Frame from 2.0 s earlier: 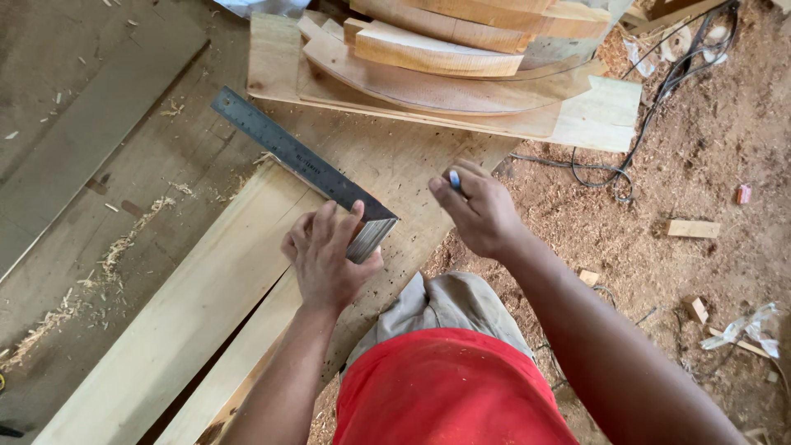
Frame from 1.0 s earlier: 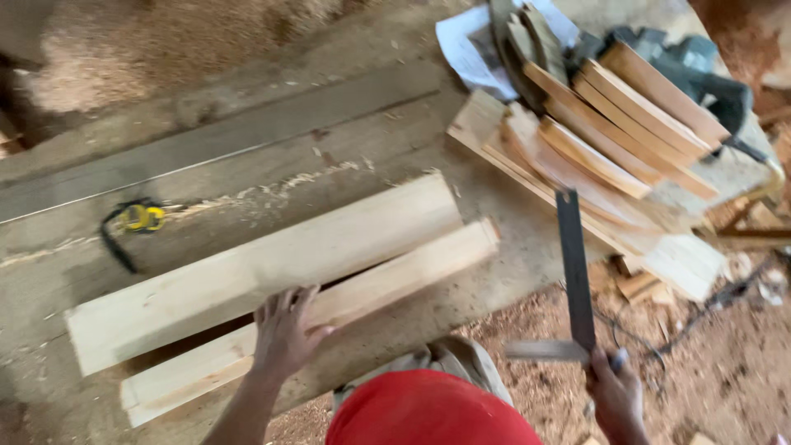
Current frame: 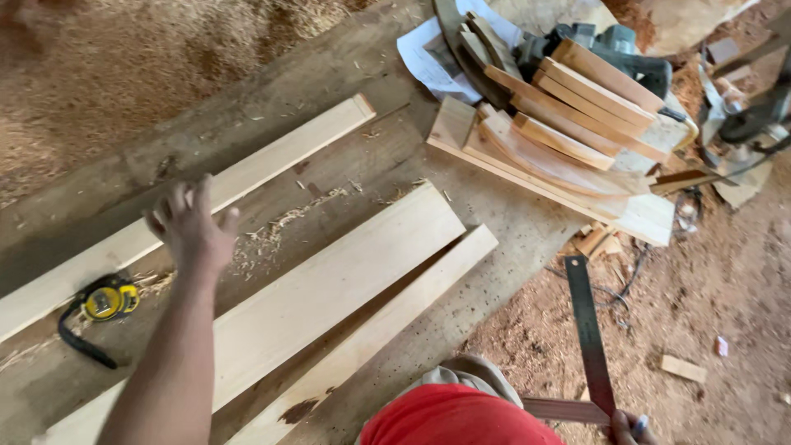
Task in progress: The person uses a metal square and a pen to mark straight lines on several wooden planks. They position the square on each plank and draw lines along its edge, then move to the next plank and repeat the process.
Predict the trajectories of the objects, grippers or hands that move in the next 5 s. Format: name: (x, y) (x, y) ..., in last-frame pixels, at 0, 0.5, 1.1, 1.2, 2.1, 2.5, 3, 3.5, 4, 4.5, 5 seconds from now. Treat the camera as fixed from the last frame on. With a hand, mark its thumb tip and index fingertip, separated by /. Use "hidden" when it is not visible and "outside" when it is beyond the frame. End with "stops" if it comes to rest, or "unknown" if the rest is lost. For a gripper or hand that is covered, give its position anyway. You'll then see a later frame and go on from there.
metal try square: (592, 346) (559, 306) (574, 299) (575, 301) (559, 302) (556, 284) (565, 272) (545, 246) (527, 242) (538, 244) (552, 257)
blue pen: (638, 428) (615, 373) (620, 373) (620, 374) (615, 365) (609, 341) (621, 341) (605, 301) (593, 285) (607, 282) (623, 296)
narrow plank with dark knot: (340, 365) (333, 362) (331, 367) (323, 368) (376, 372) (374, 381) (358, 373) (367, 386) (371, 384) (368, 397) (356, 406)
left hand: (235, 213)/(210, 180) (380, 347)/(362, 315) (375, 338)/(367, 322) (377, 335)/(370, 320) (403, 375)/(385, 351) (404, 366)/(392, 345) (398, 354)/(388, 321) (423, 369)/(395, 338) (415, 406)/(405, 398) (437, 368)/(400, 345) (491, 305)/(484, 267)
right hand: (611, 387)/(609, 391) (597, 367)/(588, 376) (604, 362)/(598, 366) (603, 365)/(598, 366) (573, 327)/(569, 340) (575, 328)/(574, 345) (603, 332)/(600, 337) (587, 296)/(583, 299) (576, 280)/(572, 282) (589, 282)/(587, 285) (607, 297)/(602, 303)

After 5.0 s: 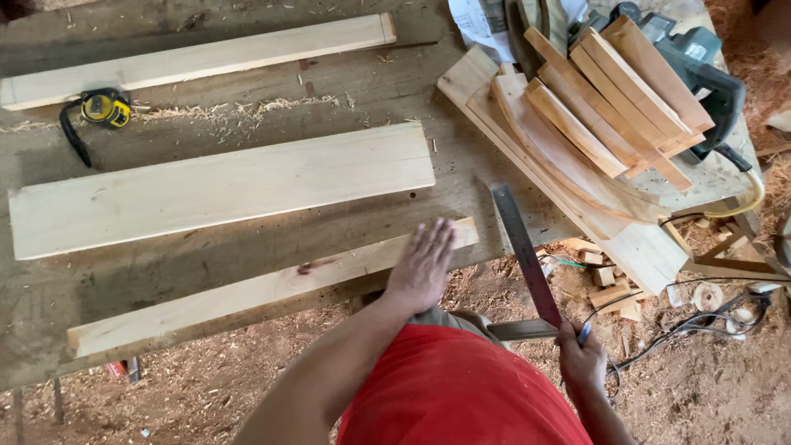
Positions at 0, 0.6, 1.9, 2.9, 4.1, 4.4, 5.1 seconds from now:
blue pen: (583, 334) (579, 333) (569, 324) (565, 324) (565, 332) stops
narrow plank with dark knot: (274, 286) (288, 278) (281, 253) (280, 250) (273, 249) (287, 252) (289, 251)
left hand: (443, 269)/(452, 230) (397, 273)/(388, 240) (316, 271)/(296, 240) (252, 290)/(198, 267) (327, 251)/(320, 215) (339, 264)/(336, 230) (342, 262)/(334, 225)
right hand: (566, 327)/(560, 334) (562, 322)/(561, 326) (552, 312)/(551, 317) (548, 316)/(548, 320) (552, 323)/(550, 326) (551, 324)/(547, 327) (550, 323)/(544, 328)

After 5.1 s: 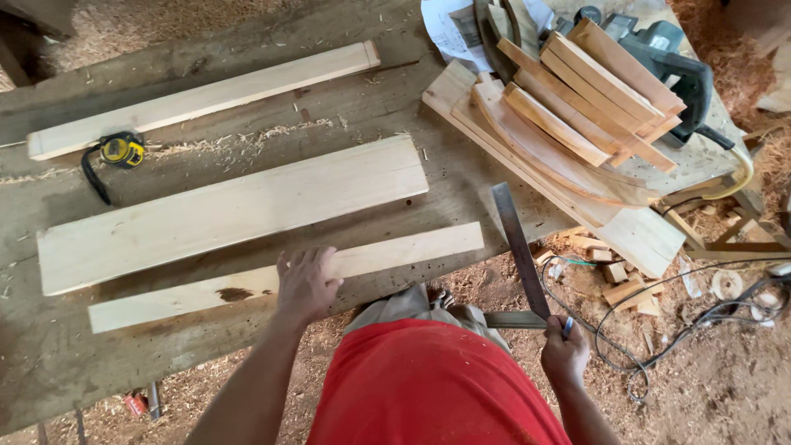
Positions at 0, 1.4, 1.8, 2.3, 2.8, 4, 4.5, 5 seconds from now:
metal try square: (524, 262) (535, 247) (510, 294) (528, 307) (546, 322) (467, 229) (474, 203) (477, 199)
blue pen: (567, 328) (583, 326) (540, 380) (551, 399) (563, 419) (527, 282) (512, 269) (560, 337)
narrow plank with dark knot: (288, 277) (297, 273) (379, 270) stops
left hand: (339, 281)/(328, 248) (356, 275)/(351, 240) (415, 291)/(408, 257) unknown
right hand: (553, 320)/(548, 325) (565, 315)/(556, 324) (532, 370)/(529, 369) outside (564, 410)/(559, 407) (513, 278)/(509, 289) (502, 263)/(497, 272) (547, 328)/(544, 335)

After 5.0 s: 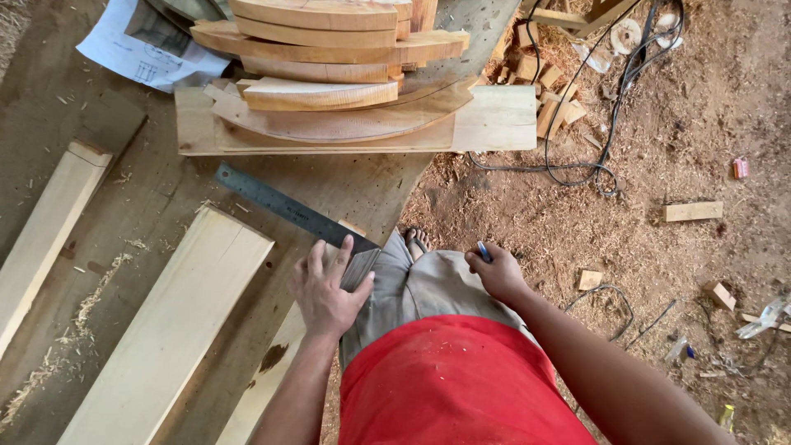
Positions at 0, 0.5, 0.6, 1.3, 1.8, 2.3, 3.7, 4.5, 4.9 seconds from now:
blue pen: (483, 252) (465, 242) (462, 233) (393, 232) (384, 235) (423, 236) (433, 240) (378, 242) (380, 247)
right hand: (467, 255)/(471, 259) (451, 240)/(454, 252) (446, 230)/(445, 246) (383, 231)/(380, 225) (367, 238)/(365, 229) (412, 237)/(409, 230) (420, 240)/(418, 234) (368, 247)/(363, 235) (369, 253)/(366, 244)

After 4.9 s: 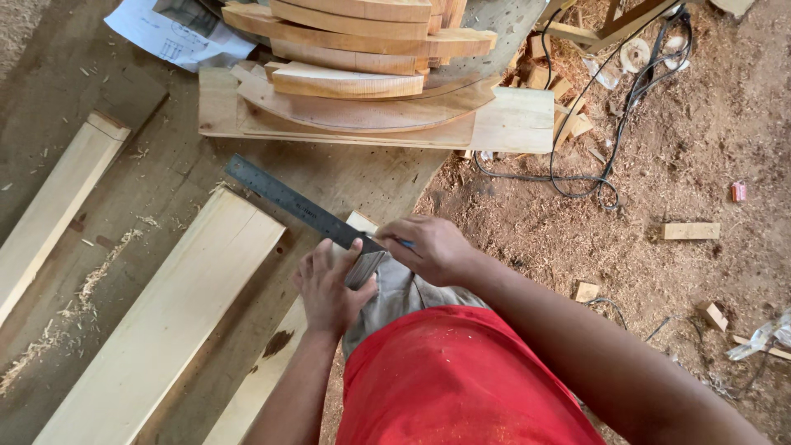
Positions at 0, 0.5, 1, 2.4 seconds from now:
metal try square: (313, 214) (310, 211) (255, 335) outside
blue pen: (398, 241) (442, 265) (364, 271) outside
left hand: (372, 284)/(359, 244) (372, 278)/(348, 258) (310, 407)/(300, 386) outside
right hand: (387, 246)/(383, 237) (431, 269)/(425, 258) (363, 291)/(373, 284) outside

